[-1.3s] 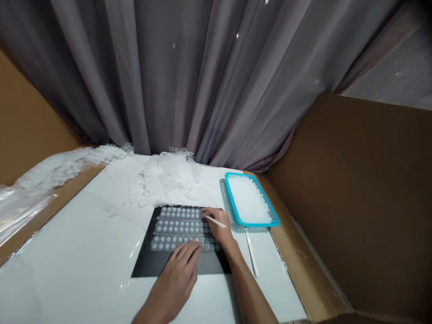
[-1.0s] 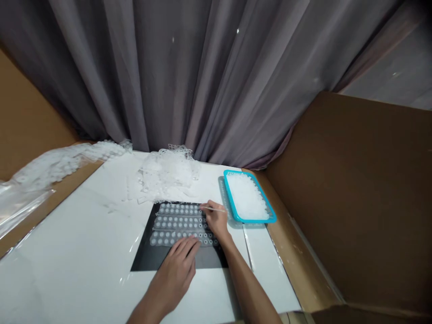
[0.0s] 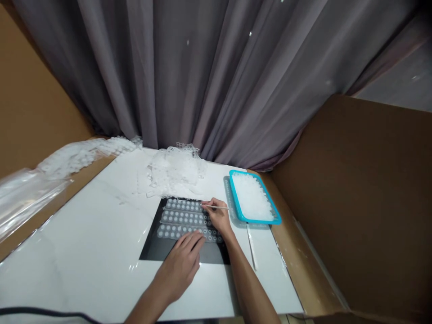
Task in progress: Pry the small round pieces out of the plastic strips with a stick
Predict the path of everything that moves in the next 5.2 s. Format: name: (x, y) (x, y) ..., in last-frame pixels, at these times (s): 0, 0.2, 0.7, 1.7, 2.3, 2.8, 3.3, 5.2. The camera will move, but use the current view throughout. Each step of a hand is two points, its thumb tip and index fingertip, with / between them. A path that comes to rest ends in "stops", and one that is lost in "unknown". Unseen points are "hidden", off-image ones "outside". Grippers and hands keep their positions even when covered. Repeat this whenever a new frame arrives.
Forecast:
thin white stick: (215, 207) (216, 209) (216, 210) (221, 204) (216, 213) (216, 207) (218, 199) hidden

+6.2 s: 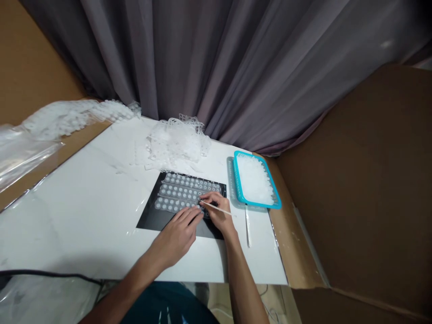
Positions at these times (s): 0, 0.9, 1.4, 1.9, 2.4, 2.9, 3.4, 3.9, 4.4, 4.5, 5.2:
thin white stick: (217, 209) (208, 209) (220, 200) (220, 208) (215, 211) (219, 202) (221, 209) (220, 213) (216, 221) (212, 219) (219, 222)
left hand: (193, 228)/(207, 215) (195, 229)/(206, 216) (193, 228)/(207, 213) (191, 230)/(205, 217) (191, 229)/(206, 217) (191, 229)/(205, 217) (191, 229)/(205, 218) (190, 230)/(203, 217) (189, 230)/(201, 219) (190, 230)/(201, 218) (192, 243)/(203, 225)
right hand: (203, 201)/(205, 207) (201, 197)/(198, 203) (207, 191)/(206, 198) (202, 201)/(204, 206) (201, 201)/(201, 206) (205, 196)/(204, 203) (203, 201)/(206, 207) (201, 208)/(204, 213) (201, 208)/(200, 214) (200, 207)/(199, 212) (199, 216)/(203, 220)

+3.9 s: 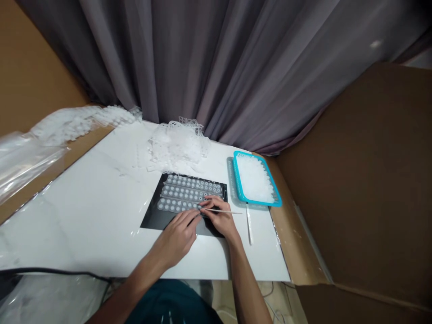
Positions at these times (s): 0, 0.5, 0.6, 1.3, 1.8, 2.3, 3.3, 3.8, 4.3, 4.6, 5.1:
thin white stick: (221, 212) (218, 220) (214, 218) (220, 221) (221, 222) (220, 225) (215, 220) (211, 229) (213, 216) (214, 217) (219, 201)
left hand: (192, 229)/(205, 216) (192, 229)/(203, 218) (192, 229)/(203, 217) (195, 242)/(205, 224) (193, 239)/(205, 220) (193, 238)/(203, 219) (188, 236)/(198, 220) stops
right hand: (203, 207)/(206, 212) (202, 208)/(202, 213) (202, 206)/(201, 211) (201, 215)/(205, 219) (201, 214)/(205, 219) (201, 216)/(203, 222) (197, 213)/(199, 218) (198, 213)/(193, 219) (198, 208)/(200, 214) (199, 208)/(200, 214) (201, 196)/(205, 204)

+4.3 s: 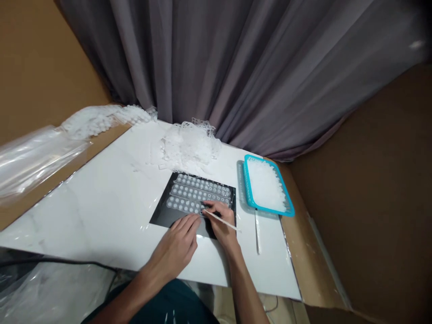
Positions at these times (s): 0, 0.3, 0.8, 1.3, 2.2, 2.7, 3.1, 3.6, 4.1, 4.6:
thin white stick: (221, 220) (222, 220) (227, 205) (224, 206) (230, 197) (223, 207) (221, 209) (224, 200) (222, 209) (229, 198)
right hand: (205, 210)/(208, 216) (206, 209)/(207, 217) (210, 198)/(213, 207) (206, 200)/(210, 206) (210, 191)/(215, 199) (208, 201)/(211, 206) (206, 202)/(208, 207) (207, 196)/(210, 203) (206, 202)/(207, 206) (212, 192)/(213, 199)

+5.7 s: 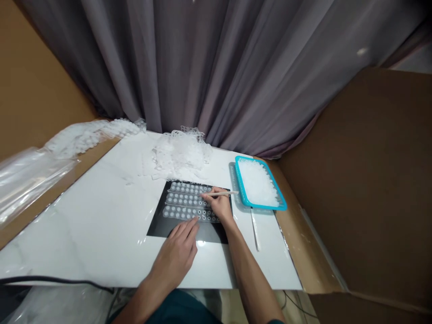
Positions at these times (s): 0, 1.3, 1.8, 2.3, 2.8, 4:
thin white stick: (221, 193) (215, 197) (221, 186) (216, 194) (212, 193) (216, 191)

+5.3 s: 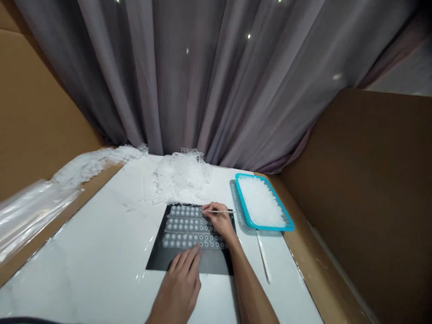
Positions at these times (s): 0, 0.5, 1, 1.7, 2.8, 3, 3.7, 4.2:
thin white stick: (218, 212) (214, 215) (218, 206) (216, 221) (218, 245) (220, 252) (221, 250) (219, 257)
right hand: (204, 211)/(208, 216) (203, 211)/(203, 215) (204, 206)/(206, 210) (197, 229)/(201, 230) (197, 249)/(201, 252) (198, 246)/(197, 252) (199, 248)/(202, 253) (199, 247)/(201, 255)

